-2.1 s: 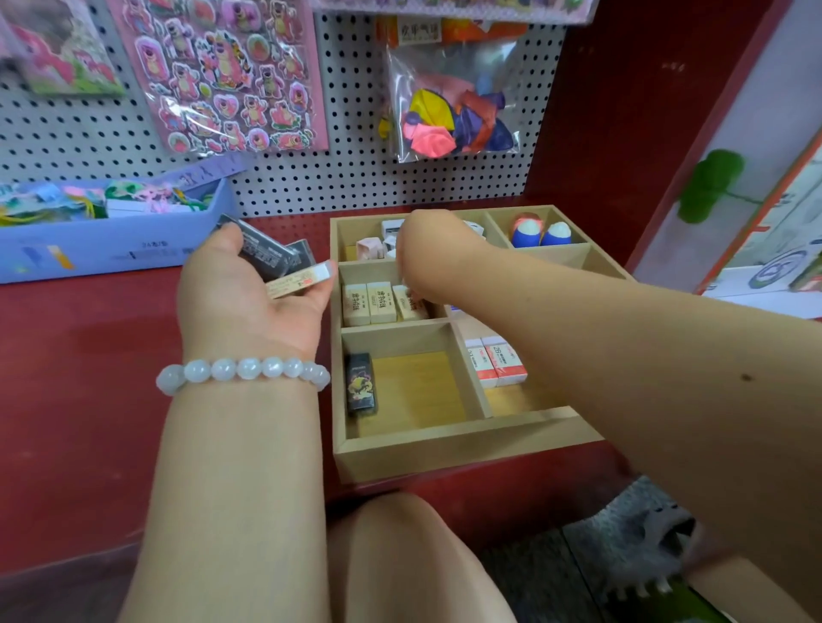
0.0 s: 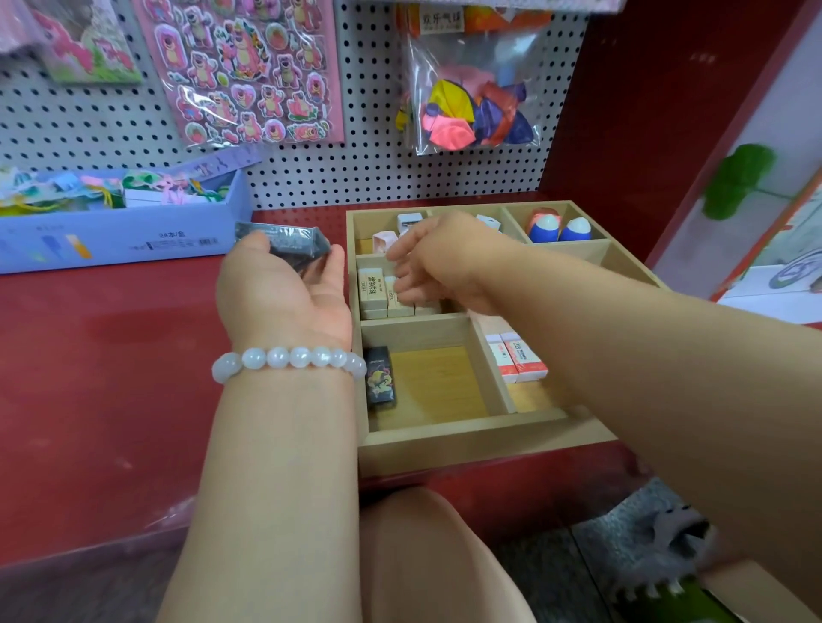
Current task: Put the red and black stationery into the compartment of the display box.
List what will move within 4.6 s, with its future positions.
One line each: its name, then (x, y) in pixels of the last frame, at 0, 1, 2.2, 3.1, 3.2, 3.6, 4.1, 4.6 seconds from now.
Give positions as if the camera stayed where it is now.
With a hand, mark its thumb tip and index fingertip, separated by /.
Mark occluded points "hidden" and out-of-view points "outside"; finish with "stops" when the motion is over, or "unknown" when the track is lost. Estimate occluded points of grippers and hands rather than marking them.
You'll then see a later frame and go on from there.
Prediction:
black patterned eraser: (295, 259) (404, 244) (405, 371) stops
black patterned eraser: (283, 239) (367, 245) (310, 228) (425, 228) (433, 232) (440, 387) (433, 378) (494, 383)
left hand: (271, 230)/(293, 230) (362, 232)/(374, 221) (297, 214)/(311, 212) (414, 221)/(438, 216) (408, 217)/(434, 225) (318, 220)/(330, 217) (346, 210)/(362, 209) (684, 262)/(717, 276)
right hand: (409, 262)/(388, 267) (414, 255)/(411, 228) (408, 402)/(403, 377) (412, 272)/(411, 188) (425, 274)/(419, 192) (441, 403)/(410, 360) (423, 393)/(416, 366) (761, 357)/(746, 352)

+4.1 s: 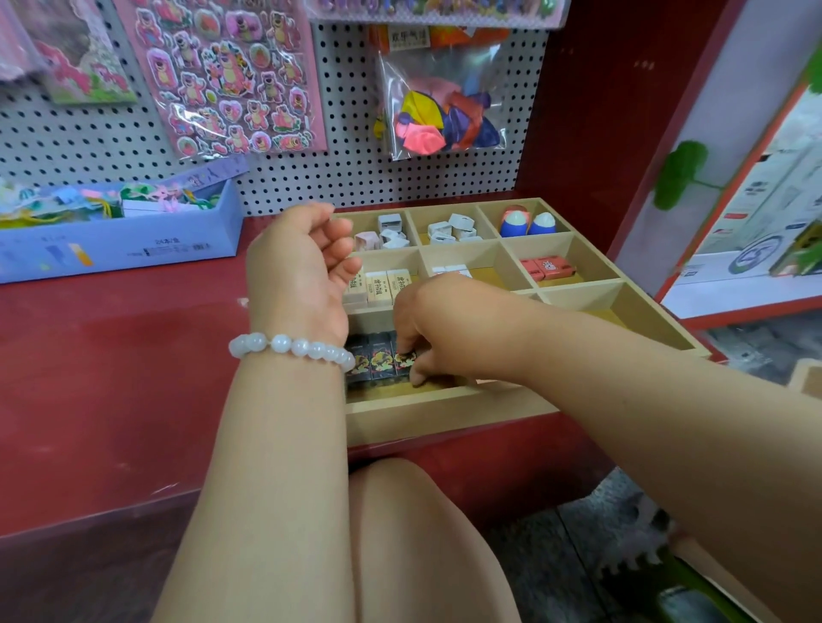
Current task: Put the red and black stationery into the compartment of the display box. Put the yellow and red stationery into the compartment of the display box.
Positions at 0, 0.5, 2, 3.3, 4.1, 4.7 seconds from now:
black patterned eraser: (405, 358) (447, 353) hidden hidden hidden hidden
beige eraser: hidden hidden (758, 572) outside outside outside
left hand: (322, 212)/(336, 209) (608, 245)/(633, 255) outside outside outside outside
right hand: (398, 374)/(394, 351) (674, 323)/(667, 320) (777, 565)/(746, 540) outside outside outside

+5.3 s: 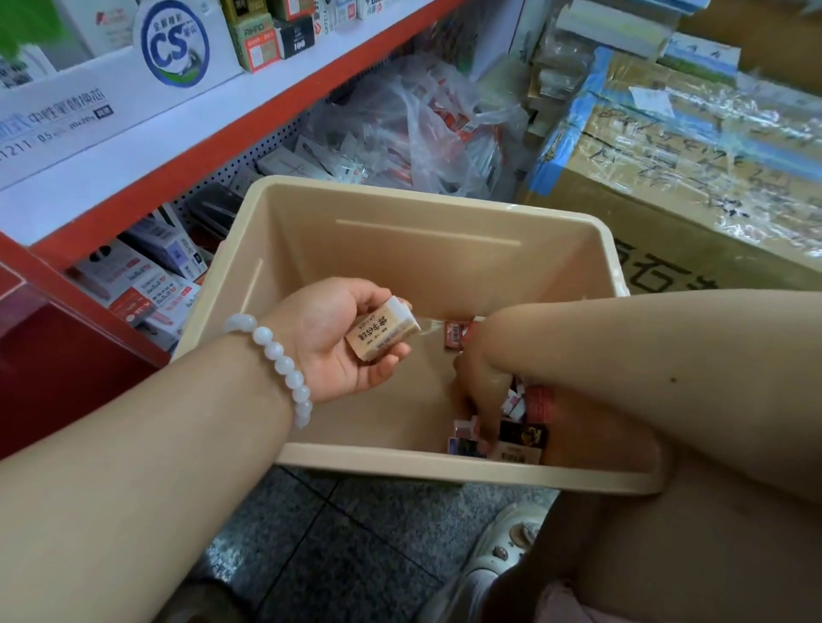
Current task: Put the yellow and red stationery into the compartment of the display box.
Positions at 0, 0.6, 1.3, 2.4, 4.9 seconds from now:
beige eraser: (381, 329) (392, 331) (400, 335) (369, 314) hidden
large beige eraser: (516, 453) (516, 453) (516, 453) (479, 310) hidden
red and white eraser: hidden hidden hidden (455, 265) outside
left hand: (391, 301)/(415, 313) (398, 301)/(422, 314) (402, 305)/(426, 319) (369, 279)/(397, 291) unknown
right hand: (473, 444)/(478, 413) (504, 452)/(490, 425) (453, 451)/(432, 437) (457, 305)/(431, 286) unknown

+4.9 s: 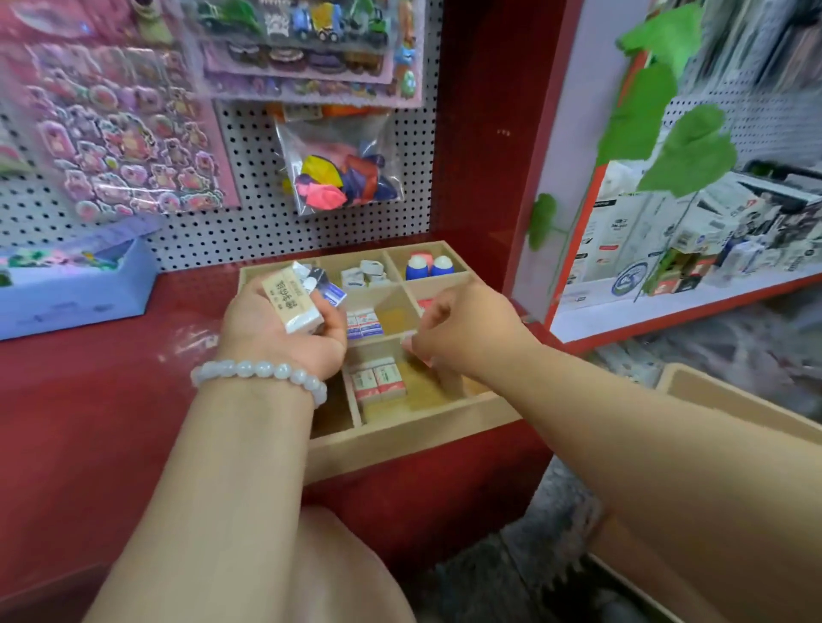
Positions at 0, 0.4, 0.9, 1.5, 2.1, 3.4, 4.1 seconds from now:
beige eraser: (302, 271) (292, 277) (299, 276) (329, 281) (256, 276) (269, 279) (261, 284)
large beige eraser: (292, 301) (284, 307) (288, 308) (311, 315) (238, 307) (250, 308) (234, 310)
red and white eraser: (416, 347) (409, 371) stops
blue and white eraser: (330, 292) (318, 300) (321, 301) (348, 315) (383, 298) (378, 320) (377, 322)
black patterned eraser: (315, 279) (308, 286) (314, 286) (345, 294) (279, 289) (290, 292) (327, 283)
left hand: (286, 271)/(306, 272) (285, 273)/(300, 272) (289, 273)/(309, 274) (323, 275)/(345, 280) (244, 273)/(277, 271) (259, 274)/(282, 270) (241, 280)/(277, 277)
right hand: (412, 339)/(424, 339) (402, 340)/(419, 362) (404, 376)/(397, 359) (351, 309)/(362, 293) (403, 289)/(406, 283) (353, 250)/(378, 299) (336, 258)/(348, 260)

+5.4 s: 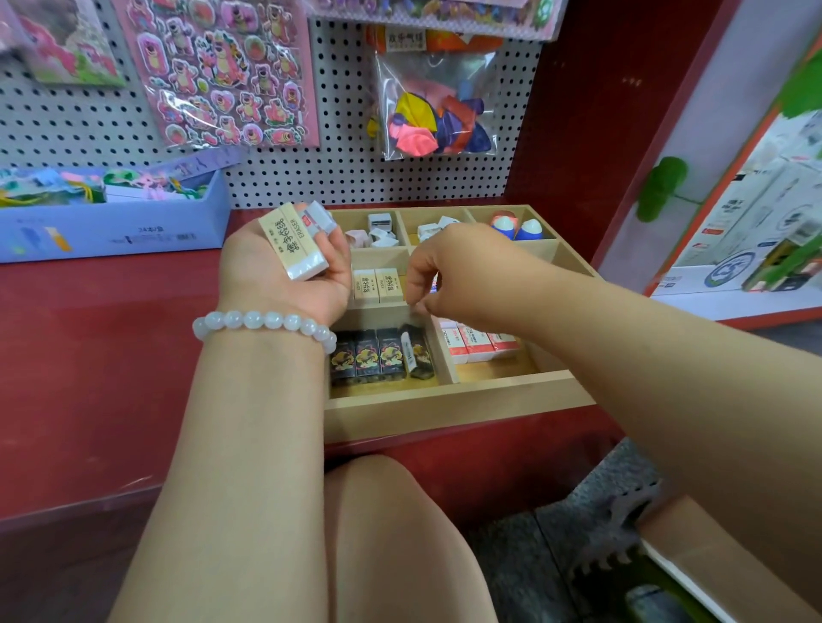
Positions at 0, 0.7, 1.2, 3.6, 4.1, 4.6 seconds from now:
beige eraser: (319, 218) (336, 223) (399, 217) (374, 277) (362, 276) hidden
large beige eraser: (293, 241) (311, 246) (373, 258) (275, 249) (304, 254) (338, 259)
left hand: (295, 211)/(323, 208) (316, 222)/(348, 219) (397, 227)/(418, 230) (271, 241)/(297, 222) unknown
right hand: (423, 297)/(407, 303) (416, 322)/(406, 338) (394, 235)/(391, 221) (363, 263)/(386, 264) (320, 229)/(309, 198) (364, 263)/(330, 234)

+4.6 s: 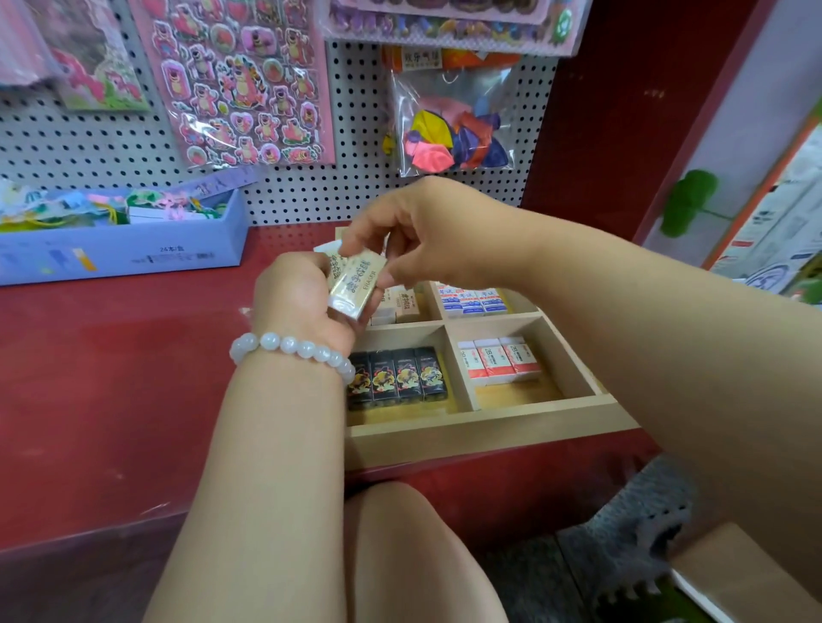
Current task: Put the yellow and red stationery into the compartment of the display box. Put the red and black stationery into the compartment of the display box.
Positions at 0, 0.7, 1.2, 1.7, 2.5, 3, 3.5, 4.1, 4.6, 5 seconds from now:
beige eraser: (329, 253) (340, 263) (392, 254) (366, 292) (461, 306) hidden hidden hidden hidden hidden
large beige eraser: (356, 283) (389, 296) hidden hidden (484, 306) hidden hidden hidden hidden hidden
left hand: (328, 260)/(352, 265) (343, 255)/(352, 252) (391, 241)/(386, 247) (345, 257)/(361, 255) (753, 273)/(752, 290) outside outside outside outside outside
right hand: (382, 285)/(347, 257) (390, 289)/(417, 286) (393, 286)/(383, 218) (364, 301)/(367, 279) (752, 307)/(757, 313) outside outside outside outside outside

